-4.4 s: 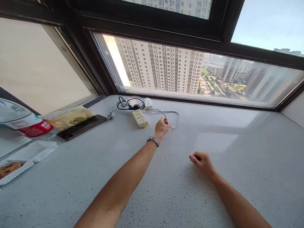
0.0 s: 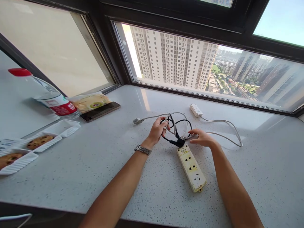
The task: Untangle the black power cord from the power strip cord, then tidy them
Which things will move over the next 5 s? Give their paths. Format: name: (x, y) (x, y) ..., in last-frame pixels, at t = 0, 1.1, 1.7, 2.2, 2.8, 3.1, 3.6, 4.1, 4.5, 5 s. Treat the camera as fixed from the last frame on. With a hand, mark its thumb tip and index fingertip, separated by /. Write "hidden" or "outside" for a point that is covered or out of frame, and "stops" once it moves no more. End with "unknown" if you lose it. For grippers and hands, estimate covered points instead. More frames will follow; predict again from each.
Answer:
cream power strip with black cord: (191, 168) (195, 164) (196, 170) (197, 172) (199, 179) (200, 184) (201, 161) (209, 151) (222, 159) (223, 159)
left hand: (169, 121)/(166, 120) (165, 128)/(164, 127) (171, 134)/(173, 131) (170, 126)/(170, 128) (171, 128)/(175, 119) (175, 133)/(177, 126) (172, 129)/(168, 129) (172, 132)/(170, 131) (175, 134)/(173, 133) (174, 131)/(176, 128)
right hand: (189, 142)/(186, 136) (197, 132)/(198, 134) (196, 135)/(196, 135) (196, 129)/(195, 126) (186, 127)/(188, 128) (183, 130)/(184, 131) (207, 119)/(208, 123) (206, 119)/(203, 117) (185, 130)/(187, 129) (187, 128)/(187, 132)

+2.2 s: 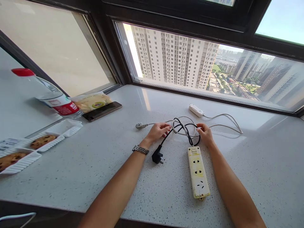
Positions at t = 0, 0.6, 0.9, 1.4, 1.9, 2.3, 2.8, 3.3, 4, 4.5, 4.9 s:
cream power strip with black cord: (199, 172) (200, 179) (202, 184) (203, 161) (211, 151) (224, 159) (225, 159) (214, 144) (214, 145) (209, 145) (217, 145)
left hand: (171, 126)/(171, 127) (173, 128)/(176, 118) (177, 132)/(178, 126) (173, 129)/(169, 129) (174, 132)/(171, 131) (176, 133)/(174, 133) (175, 131)/(177, 128) (169, 130)/(172, 127) (171, 124)/(172, 120) (181, 126)/(180, 124) (188, 113)/(179, 114)
right hand: (197, 129)/(196, 126) (187, 127)/(189, 128) (185, 130)/(185, 131) (209, 118)/(210, 122) (208, 119)/(204, 117) (186, 130)/(188, 129) (189, 127)/(188, 132) (225, 111)/(223, 116) (254, 110)/(236, 119) (229, 123)/(222, 137) (226, 173)/(225, 179)

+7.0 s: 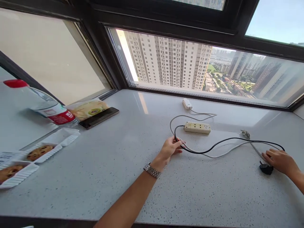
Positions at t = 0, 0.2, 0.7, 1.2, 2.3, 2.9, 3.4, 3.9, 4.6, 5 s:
cream power strip with black cord: (197, 128) (198, 128) (203, 127) (206, 126) stops
left hand: (184, 139)/(179, 141) (185, 136)/(181, 141) (196, 142)/(192, 147) (182, 140)/(176, 148) (175, 143)/(168, 146) (199, 173)/(198, 165) (194, 165)/(200, 162) (193, 165)/(200, 162) (194, 170)/(200, 169) (194, 169)/(201, 166)

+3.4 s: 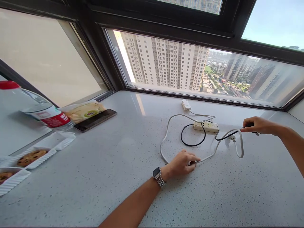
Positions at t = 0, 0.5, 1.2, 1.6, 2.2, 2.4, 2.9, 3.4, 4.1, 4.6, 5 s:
left hand: (194, 165)/(201, 162) (194, 166)/(200, 163) (195, 171)/(200, 170) (195, 169)/(202, 167) (164, 142)/(171, 142) (190, 156)/(191, 145) (162, 148)/(162, 156) (157, 106)/(158, 109) (163, 118)/(160, 118) (195, 160)/(194, 150) (182, 144)/(181, 142)
right hand: (240, 131)/(247, 131) (237, 131)/(233, 143) (241, 144)/(237, 142) (219, 168)/(224, 169) (235, 131)/(233, 131) (223, 137)/(216, 128) (206, 143)/(208, 140) (221, 147)/(226, 154) (218, 146)/(217, 150) (203, 146)/(200, 146) (225, 139)/(224, 150)

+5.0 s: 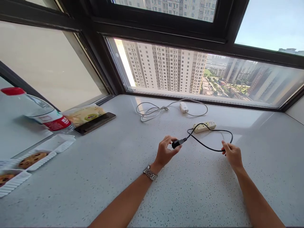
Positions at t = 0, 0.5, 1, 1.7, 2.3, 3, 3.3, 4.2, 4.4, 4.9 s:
cream power strip with black cord: (204, 127) (211, 130) stops
left hand: (179, 145)/(178, 143) (137, 127)/(139, 132) (118, 131)/(139, 128) (174, 137)/(168, 147) (160, 105)/(156, 110) (173, 114)/(174, 118) (191, 138)/(193, 144) (170, 122)/(173, 140) (165, 118)/(168, 139) (157, 116)/(154, 142)
right hand: (221, 140)/(221, 151) (247, 138)/(250, 148) (244, 139)/(243, 147) (181, 163)/(183, 155) (186, 156)/(196, 163) (211, 139)/(209, 149) (200, 148)/(196, 152) (177, 162)/(180, 147) (166, 173)/(169, 174) (140, 195)/(157, 189)

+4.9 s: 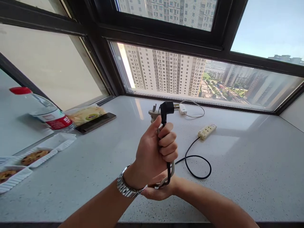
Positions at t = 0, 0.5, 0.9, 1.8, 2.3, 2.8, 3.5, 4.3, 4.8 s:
cream power strip with black cord: (207, 132) (212, 128) (228, 130) (250, 131) (249, 134) (247, 134) (249, 135) (249, 134) (242, 134)
white power strip with grey cord: (182, 110) (182, 110) (188, 113) (195, 115) (195, 116) (195, 117) (196, 117) (198, 117) (201, 118)
left hand: (158, 116)/(155, 139) (138, 118)/(137, 134) (158, 119)/(159, 133) (102, 123)/(109, 135) (157, 129)/(158, 141) (156, 126)/(158, 137) (150, 129)/(146, 133) (213, 132)/(200, 139) (196, 98)/(193, 107)
right hand: (138, 193)/(155, 187) (195, 146)/(200, 149) (236, 144)/(241, 148) (248, 143)/(251, 145) (217, 143)/(215, 149) (194, 155)/(202, 158) (206, 152)/(212, 155) (213, 145)/(214, 140) (199, 166)/(203, 172)

